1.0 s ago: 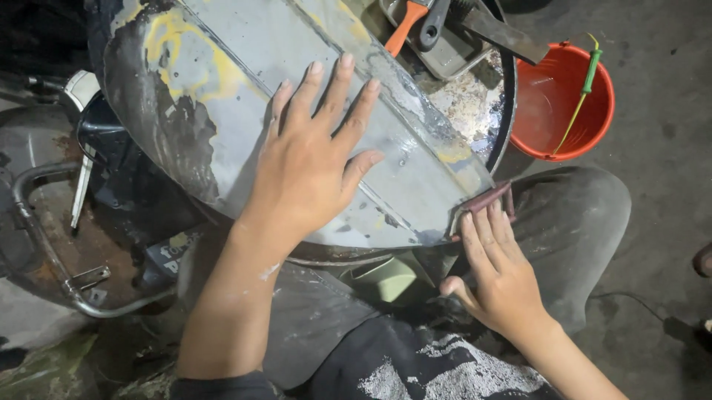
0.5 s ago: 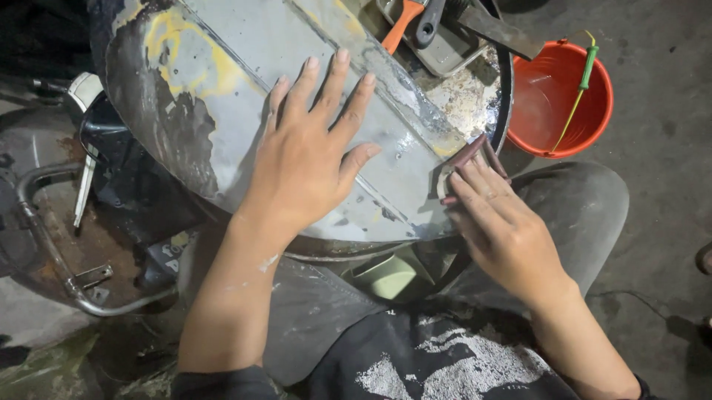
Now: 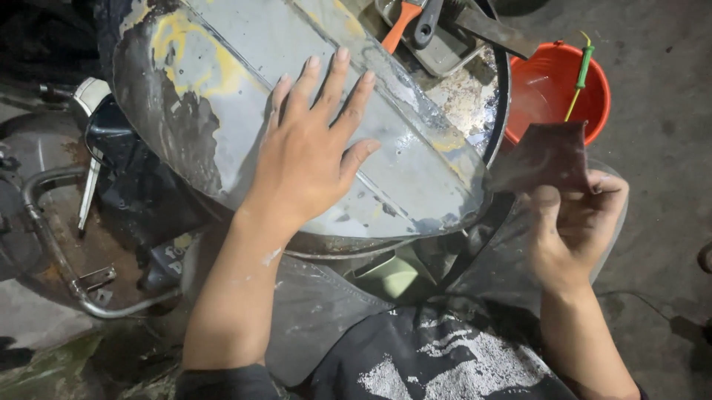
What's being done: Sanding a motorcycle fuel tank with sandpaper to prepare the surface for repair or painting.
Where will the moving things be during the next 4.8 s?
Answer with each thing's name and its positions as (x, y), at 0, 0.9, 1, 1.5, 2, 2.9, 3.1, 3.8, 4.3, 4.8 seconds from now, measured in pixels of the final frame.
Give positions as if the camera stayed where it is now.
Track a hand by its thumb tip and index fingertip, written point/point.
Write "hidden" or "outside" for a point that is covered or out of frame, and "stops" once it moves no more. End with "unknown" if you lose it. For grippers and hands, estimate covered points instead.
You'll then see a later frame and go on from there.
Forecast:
folded maroon sandpaper: (547, 158) (451, 159) (459, 166) (463, 164) (462, 163) (451, 152) (447, 155) (460, 158) (442, 131) (470, 167)
right hand: (548, 192)/(584, 190) (462, 175)/(462, 156) (468, 179)/(471, 161) (460, 177)/(481, 166) (457, 170)/(480, 154) (457, 143)/(480, 141) (453, 143)/(471, 143) (455, 166)/(478, 140) (441, 126)/(465, 118) (462, 180)/(476, 127)

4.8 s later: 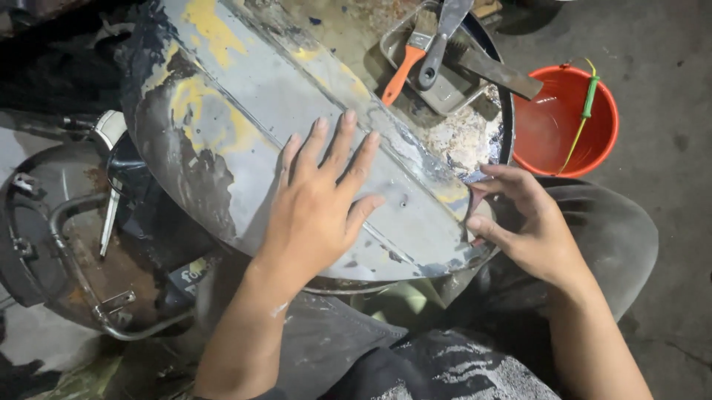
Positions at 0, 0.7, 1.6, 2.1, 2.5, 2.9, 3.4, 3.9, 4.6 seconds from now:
folded maroon sandpaper: (477, 213) (467, 206) (472, 210) (475, 208) (478, 213) (472, 208) (467, 207) (485, 222) (487, 226)
right hand: (470, 226)/(482, 174) (464, 218)/(478, 182) (466, 221)/(476, 191) (465, 214)/(480, 189) (476, 226)/(496, 207) (466, 214)/(485, 194) (458, 215)/(476, 188) (487, 236)/(486, 205) (487, 268)/(489, 208)

